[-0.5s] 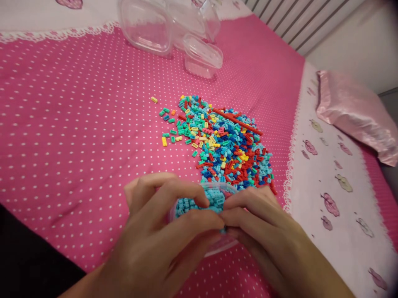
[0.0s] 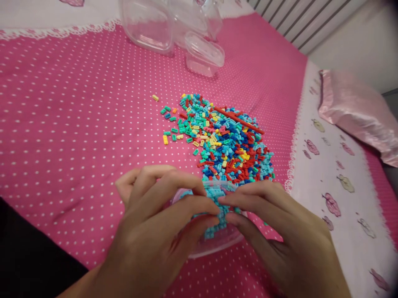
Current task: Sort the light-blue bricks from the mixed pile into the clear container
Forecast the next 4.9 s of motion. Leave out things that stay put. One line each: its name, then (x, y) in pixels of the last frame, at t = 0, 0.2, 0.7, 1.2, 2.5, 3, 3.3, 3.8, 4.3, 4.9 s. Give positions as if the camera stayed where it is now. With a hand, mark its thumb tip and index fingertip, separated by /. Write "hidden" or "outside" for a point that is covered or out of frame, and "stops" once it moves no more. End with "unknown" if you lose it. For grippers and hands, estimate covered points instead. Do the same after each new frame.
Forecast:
light-blue brick: hidden hidden hidden hidden hidden (264, 171) (246, 201) hidden hidden hidden
left hand: (218, 213)/(219, 213) (218, 208)/(218, 213) (219, 244)/(224, 214) (221, 244)/(219, 220) (204, 233)/(219, 205) (203, 229)/(217, 205) (203, 231)/(216, 204) (205, 227)/(218, 201) (205, 226)/(217, 202) (203, 226)/(217, 205)
right hand: (227, 212)/(221, 209) (229, 217)/(229, 220) (233, 215)/(228, 229) (229, 206)/(227, 222) (285, 176)/(281, 174) (268, 173)/(265, 174) (253, 203)/(247, 207) (228, 216)/(217, 217) (229, 217)/(215, 212) (228, 216)/(219, 219)

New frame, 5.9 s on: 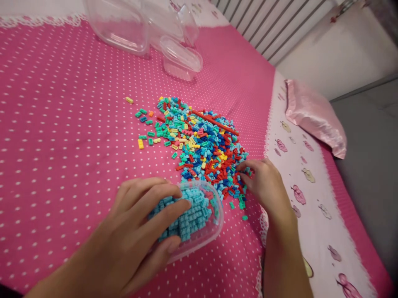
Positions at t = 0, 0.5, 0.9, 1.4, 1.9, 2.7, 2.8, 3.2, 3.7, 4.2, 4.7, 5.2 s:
light-blue brick: (238, 171) (232, 191) (197, 223) (194, 228) hidden hidden hidden hidden hidden hidden hidden hidden
light-blue brick: hidden hidden hidden hidden hidden hidden (240, 166) (232, 181) (194, 228) hidden hidden hidden
left hand: (170, 228)/(191, 210) (175, 230)/(193, 206) (183, 238)/(195, 207) (182, 236)/(195, 207) (182, 233)/(198, 207) (171, 224)/(192, 210) (170, 224)/(192, 210) (171, 226)/(191, 209) (173, 229)/(191, 209) (181, 233)/(195, 210) (177, 232)/(193, 208) (171, 225)/(192, 210)
right hand: (242, 174)/(236, 172) (238, 192)/(235, 186) (209, 221)/(199, 223) (206, 223)/(197, 230) (195, 224)/(200, 239) (241, 170)/(237, 167) (242, 169)/(239, 164) (239, 177)/(233, 177) (209, 232)/(187, 246) (209, 230)/(199, 246) (216, 222)/(205, 236) (261, 175)/(247, 174)

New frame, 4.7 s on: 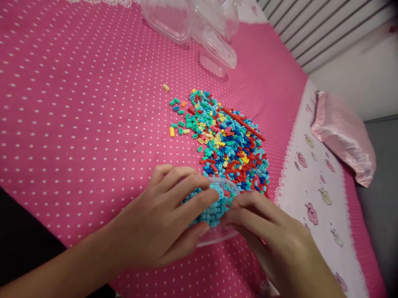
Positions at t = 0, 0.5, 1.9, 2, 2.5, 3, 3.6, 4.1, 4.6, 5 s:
left hand: (203, 217)/(219, 200) (196, 211)/(217, 201) (198, 214)/(218, 200) (198, 215)/(218, 201) (200, 216)/(216, 202) (199, 217)/(217, 201) (201, 217)/(219, 201) stops
right hand: (234, 218)/(222, 228) (288, 182)/(273, 179) (224, 204)/(220, 207) (228, 203)/(221, 204) (233, 206)/(225, 210) (227, 208)/(215, 204) (229, 206)/(221, 203) (220, 207)/(212, 207) (219, 209)/(213, 206) (234, 206)/(224, 202)

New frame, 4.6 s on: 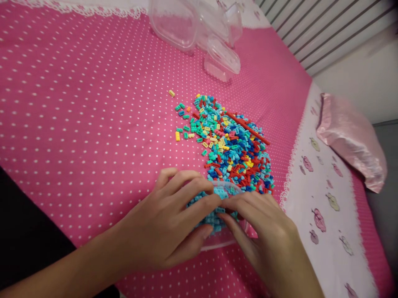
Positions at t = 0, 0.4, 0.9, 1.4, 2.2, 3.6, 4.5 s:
left hand: (209, 222)/(223, 205) (209, 222)/(221, 207) (215, 232)/(218, 223) (208, 226)/(209, 236) (205, 223)/(215, 225) (200, 213)/(211, 217) (197, 211)/(210, 216)
right hand: (224, 212)/(219, 210) (240, 210)/(230, 206) (225, 222)/(220, 227) (218, 227)/(212, 224) (234, 221)/(232, 223) (233, 221)/(233, 226) (247, 167)/(248, 164)

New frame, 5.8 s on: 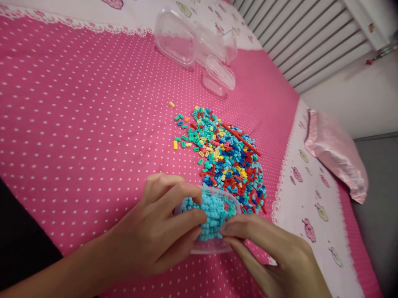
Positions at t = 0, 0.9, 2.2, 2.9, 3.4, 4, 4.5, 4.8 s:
light-blue brick: hidden hidden hidden hidden hidden (237, 180) (228, 218) (225, 220)
right hand: (230, 237)/(223, 241) (218, 232)/(215, 242) (233, 179)/(226, 169) (227, 180)/(224, 170) (225, 182)/(220, 176) (242, 182)/(236, 182) (237, 218)/(231, 224) (236, 222)/(226, 224)

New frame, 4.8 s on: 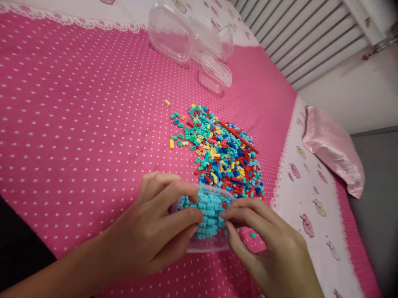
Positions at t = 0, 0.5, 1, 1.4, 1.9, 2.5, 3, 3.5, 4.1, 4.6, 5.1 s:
clear container of light-blue bricks: (205, 219) (205, 218) (204, 218) (206, 218) (207, 215) (205, 215) (200, 206) (166, 171) (168, 174) stops
light-blue brick: hidden hidden hidden hidden hidden hidden hidden hidden (219, 141) (216, 133) (201, 162)
left hand: (187, 215)/(201, 221) (186, 218)/(200, 222) (188, 216)/(200, 220) (193, 244)/(203, 216) (198, 237)/(202, 192) (192, 226)/(209, 199) (173, 218)/(201, 197) (135, 195)/(182, 158) (199, 127)/(199, 129) (218, 134)/(215, 135) (201, 134)/(205, 133)
right hand: (233, 220)/(223, 222) (227, 218)/(220, 218) (221, 214)/(217, 221) (244, 192)/(238, 190) (214, 182)/(214, 177) (215, 180)/(218, 174) (215, 173)/(213, 174) (225, 140)/(224, 144) (221, 145)/(219, 142) (221, 132)/(218, 129) (220, 164)/(205, 162)

